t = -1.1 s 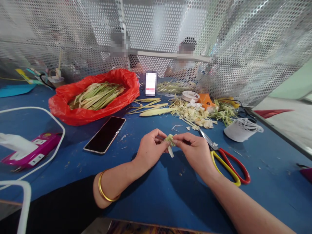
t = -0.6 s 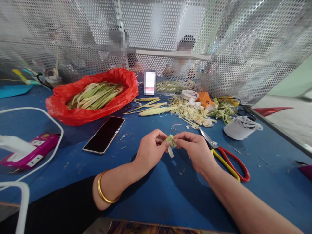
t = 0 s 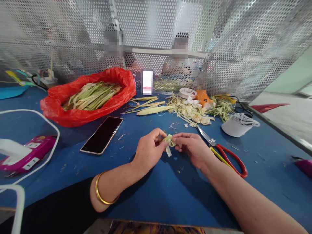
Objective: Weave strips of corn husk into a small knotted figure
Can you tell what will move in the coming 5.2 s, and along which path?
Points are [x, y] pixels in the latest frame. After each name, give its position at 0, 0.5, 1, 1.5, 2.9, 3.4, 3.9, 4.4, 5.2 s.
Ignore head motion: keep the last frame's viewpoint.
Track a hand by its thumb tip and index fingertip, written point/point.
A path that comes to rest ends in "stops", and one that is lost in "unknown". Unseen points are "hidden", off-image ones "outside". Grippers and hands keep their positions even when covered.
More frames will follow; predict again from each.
small woven corn husk figure: [169, 140] [169, 141] [170, 142] [170, 141] [165, 136] [169, 142] [172, 152] [173, 148] [158, 128]
left hand: [170, 142]/[168, 140] [168, 143]/[168, 141] [170, 145]/[172, 140] [172, 143]/[168, 137] [165, 139]/[163, 134] [167, 146]/[169, 136] [172, 155]/[168, 161] [181, 154]/[175, 160] [163, 124]/[165, 128]
right hand: [172, 140]/[173, 140] [170, 140]/[172, 140] [170, 141]/[170, 139] [170, 139]/[170, 140] [167, 135]/[170, 135] [169, 134]/[169, 141] [170, 136]/[172, 142] [167, 136]/[170, 141] [161, 142]/[161, 149]

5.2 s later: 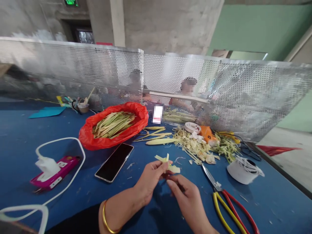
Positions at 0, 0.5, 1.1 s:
small woven corn husk figure: [167, 164] [174, 166] [172, 168]
left hand: [172, 162]/[174, 165] [177, 168]/[182, 168] [176, 169]/[178, 170]
right hand: [169, 179]/[168, 186] [172, 175]/[171, 178] [168, 176]/[167, 187]

